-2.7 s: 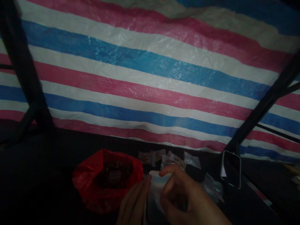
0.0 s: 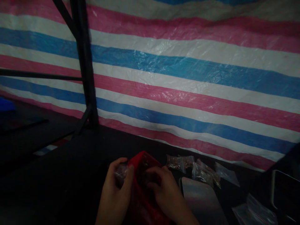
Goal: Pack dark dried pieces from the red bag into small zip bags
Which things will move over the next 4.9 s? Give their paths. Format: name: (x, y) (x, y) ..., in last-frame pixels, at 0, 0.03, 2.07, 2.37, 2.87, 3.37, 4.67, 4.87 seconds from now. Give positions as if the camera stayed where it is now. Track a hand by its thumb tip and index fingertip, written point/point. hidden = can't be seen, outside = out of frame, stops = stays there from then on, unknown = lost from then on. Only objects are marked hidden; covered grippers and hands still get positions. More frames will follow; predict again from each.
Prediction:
red plastic bag of dried pieces: (143, 184) (143, 184) (146, 177) (147, 182) (149, 181) (151, 188) stops
small clear zip bag: (121, 174) (122, 173) (133, 190) (121, 190) (126, 183) (127, 188) (140, 207) (135, 202)
small clear scoop cup: hidden hidden hidden (156, 179) (154, 181) hidden hidden (164, 179)
left hand: (133, 164)/(126, 160) (134, 165)/(125, 159) (145, 186)/(136, 179) (137, 183)/(126, 175) (142, 182)/(132, 171) (140, 185)/(133, 172) (152, 205)/(143, 184) (151, 206)/(141, 178)
right hand: (152, 186)/(145, 174) (152, 185)/(145, 174) (159, 190)/(143, 181) (167, 188)/(152, 176) (163, 189)/(150, 176) (173, 194)/(156, 183) (170, 196)/(155, 186) (173, 189)/(159, 179)

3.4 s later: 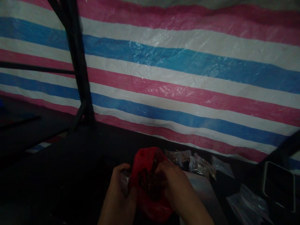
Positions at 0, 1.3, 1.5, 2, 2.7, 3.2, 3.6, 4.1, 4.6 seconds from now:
red plastic bag of dried pieces: (149, 181) (150, 180) (149, 179) (146, 177) (146, 183) (145, 185) (145, 186) (143, 185) (141, 183)
small clear zip bag: (125, 182) (138, 199) (133, 195) (117, 191) (122, 179) (117, 181) (118, 182) (116, 179) (129, 181)
small clear scoop cup: hidden hidden (161, 172) (157, 178) hidden hidden hidden hidden (142, 174)
left hand: (138, 179)/(130, 167) (149, 197)/(141, 178) (149, 198)/(138, 173) (140, 187)/(124, 171) (139, 176)/(130, 164) (138, 176)/(128, 166) (140, 177)/(128, 167) (135, 173)/(125, 164) (134, 175)/(134, 171)
right hand: (170, 187)/(154, 177) (168, 189)/(152, 180) (170, 182)/(157, 173) (169, 189)/(154, 178) (162, 179)/(147, 171) (156, 184)/(145, 175) (159, 184)/(147, 175) (154, 184)/(144, 176) (144, 183)/(133, 174)

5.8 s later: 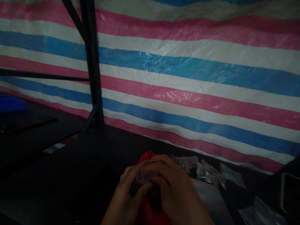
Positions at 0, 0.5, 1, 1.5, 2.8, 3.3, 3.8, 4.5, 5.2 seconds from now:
red plastic bag of dried pieces: (151, 189) (157, 191) (158, 193) (156, 182) stops
small clear zip bag: (142, 179) (142, 172) (143, 160) (136, 167) (138, 169) (129, 165) (145, 177) (149, 178) (145, 169)
small clear scoop cup: (150, 175) (164, 178) (167, 176) (166, 176) (158, 176) (159, 167) (153, 173) (155, 172) (156, 160)
left hand: (148, 178)/(148, 164) (147, 168)/(145, 162) (148, 163)/(146, 162) (146, 165)/(140, 167) (151, 163)/(146, 167) (141, 161)/(132, 154) (146, 173)/(146, 156) (157, 178)/(156, 161) (150, 166)/(149, 155)
right hand: (158, 178)/(139, 178) (174, 185)/(158, 176) (175, 183)/(161, 172) (177, 183)/(161, 173) (162, 183)/(154, 171) (163, 174)/(157, 163) (158, 183)/(145, 168) (164, 181)/(145, 170) (163, 165)/(153, 152)

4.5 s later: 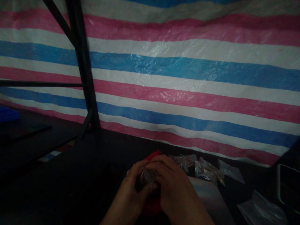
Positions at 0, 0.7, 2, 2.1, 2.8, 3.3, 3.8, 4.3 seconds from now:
red plastic bag of dried pieces: (152, 186) (152, 186) (147, 180) (149, 179) (149, 173) (149, 173) (148, 174) (146, 176)
small clear zip bag: (146, 180) (141, 172) (133, 182) (134, 177) (148, 177) (130, 174) (126, 174) (131, 177)
small clear scoop cup: (151, 174) (152, 162) (156, 181) (157, 178) (154, 171) (160, 170) (159, 170) hidden
left hand: (154, 180)/(153, 163) (145, 169)/(146, 157) (138, 163)/(140, 169) (142, 164)/(143, 164) (152, 178)/(151, 165) (140, 164)/(137, 158) (137, 163)/(134, 159) (136, 163)/(136, 159)
right hand: (161, 182)/(141, 172) (158, 166)/(148, 154) (162, 190)/(153, 179) (161, 187)/(153, 178) (160, 173)/(142, 170) (169, 172)/(156, 166) (169, 175)/(156, 168) (159, 181)/(149, 171)

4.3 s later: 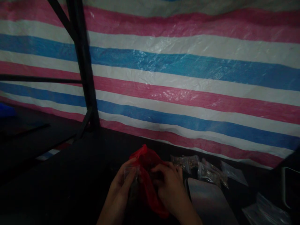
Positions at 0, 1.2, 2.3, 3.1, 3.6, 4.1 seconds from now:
small clear zip bag: (132, 179) (143, 176) (168, 171) (162, 180) (158, 185) (157, 187)
left hand: (138, 164)/(137, 160) (149, 174)/(149, 162) (160, 170)/(162, 158) (160, 178)/(165, 184) (159, 181)/(165, 196) (159, 183)/(163, 201)
right hand: (161, 182)/(151, 172) (160, 171)/(152, 160) (172, 166)/(172, 166) (164, 162)/(158, 164) (156, 169)/(151, 172) (156, 171)/(152, 175)

